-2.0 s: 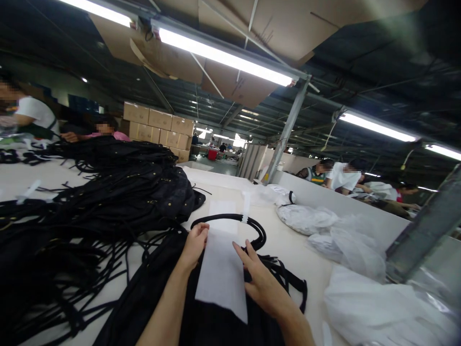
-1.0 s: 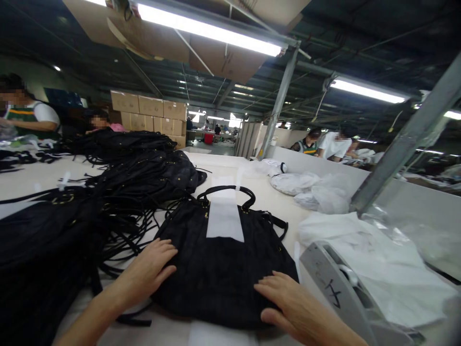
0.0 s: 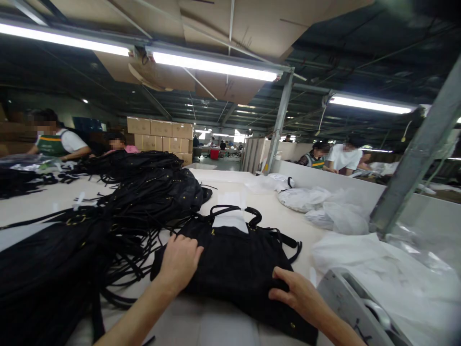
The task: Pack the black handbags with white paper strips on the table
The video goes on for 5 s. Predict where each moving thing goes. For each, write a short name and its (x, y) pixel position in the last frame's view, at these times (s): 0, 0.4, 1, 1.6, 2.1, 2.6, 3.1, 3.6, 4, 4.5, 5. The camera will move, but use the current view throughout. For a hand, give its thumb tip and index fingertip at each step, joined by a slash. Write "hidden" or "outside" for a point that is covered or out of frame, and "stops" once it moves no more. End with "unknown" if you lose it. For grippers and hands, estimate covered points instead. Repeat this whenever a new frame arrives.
black handbag: (234, 269) (234, 264) (229, 261) (225, 260) (223, 261) (227, 255) (226, 257) (237, 265) (237, 267) (231, 264) (224, 261)
left hand: (201, 246)/(197, 256) (229, 257)/(224, 261) (227, 272)/(223, 260) (248, 303)/(263, 296) (251, 318)/(269, 302) (232, 298)/(230, 297) (186, 279)/(193, 268) (174, 271)/(177, 270) (196, 276)/(201, 279) (200, 300)/(220, 284) (207, 291)/(218, 282)
right hand: (271, 289)/(278, 287) (262, 281)/(268, 278) (252, 280)/(252, 275) (277, 300)/(270, 276) (297, 289)/(287, 279) (223, 263)/(224, 257) (224, 261)/(224, 263) (230, 294)/(217, 283) (227, 296)/(218, 291) (263, 303)/(242, 287) (300, 308)/(278, 290)

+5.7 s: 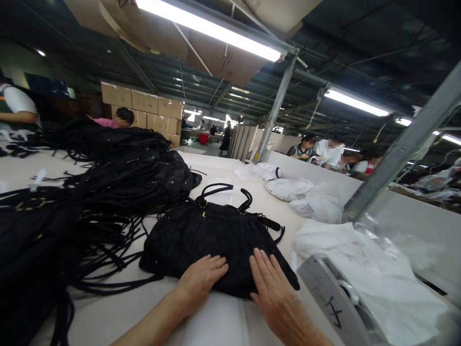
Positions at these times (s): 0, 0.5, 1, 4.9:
black handbag: (218, 246) (221, 251) (222, 251) (209, 262)
white paper strip: (226, 199) (226, 199) (226, 199) (219, 232)
left hand: (205, 281)/(230, 269) (211, 281)/(228, 268) outside/(219, 311) unknown
right hand: (258, 290)/(248, 266) (224, 290)/(221, 274) (232, 272)/(224, 268) (237, 243)/(232, 248)

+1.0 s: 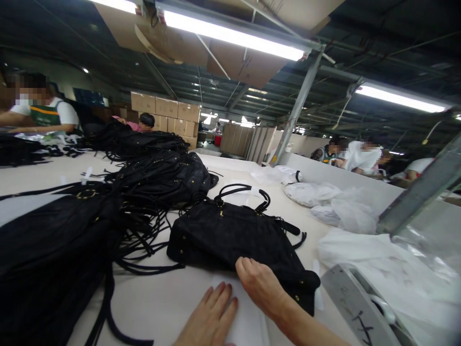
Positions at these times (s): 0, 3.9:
black handbag: (239, 248) (226, 257)
white paper strip: (242, 199) (238, 228)
right hand: (248, 269)/(241, 265) (254, 242)/(249, 246)

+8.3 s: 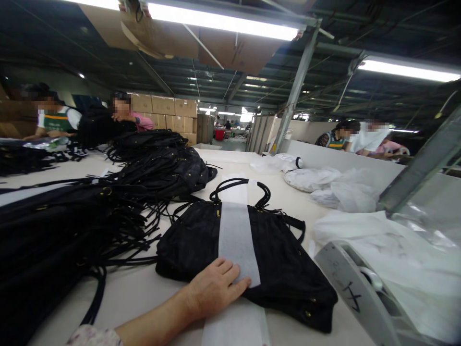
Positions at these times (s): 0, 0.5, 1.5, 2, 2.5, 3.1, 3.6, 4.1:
black handbag: (241, 254) (239, 255) (238, 249) (236, 253) (237, 253) (232, 254) (228, 246) (232, 252)
left hand: (242, 287)/(250, 280) (240, 300)/(247, 294) (228, 281)/(235, 282) (235, 289)/(226, 297) (231, 286)/(224, 289) (229, 293)/(228, 293) (229, 273)/(244, 268) (228, 276)/(243, 268)

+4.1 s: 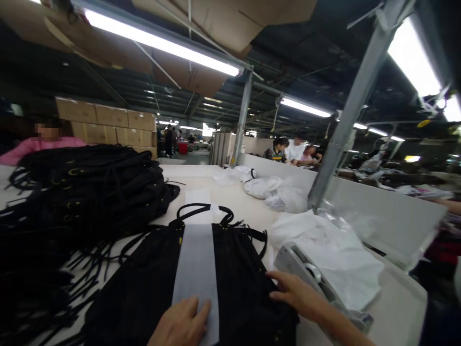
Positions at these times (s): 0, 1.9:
left hand: (193, 324)/(210, 305) outside
right hand: (273, 286)/(263, 267) outside

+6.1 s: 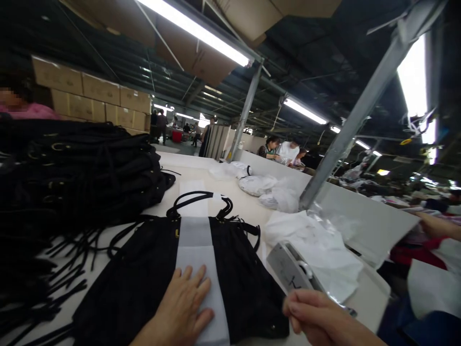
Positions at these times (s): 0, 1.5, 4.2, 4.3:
white paper strip: (197, 261) (195, 252) (193, 248) (194, 248)
left hand: (210, 312)/(213, 284) (215, 303)/(211, 280) unknown
right hand: (272, 296)/(271, 306) (204, 254)/(208, 228) (185, 244)/(186, 243) (187, 238)/(189, 236)

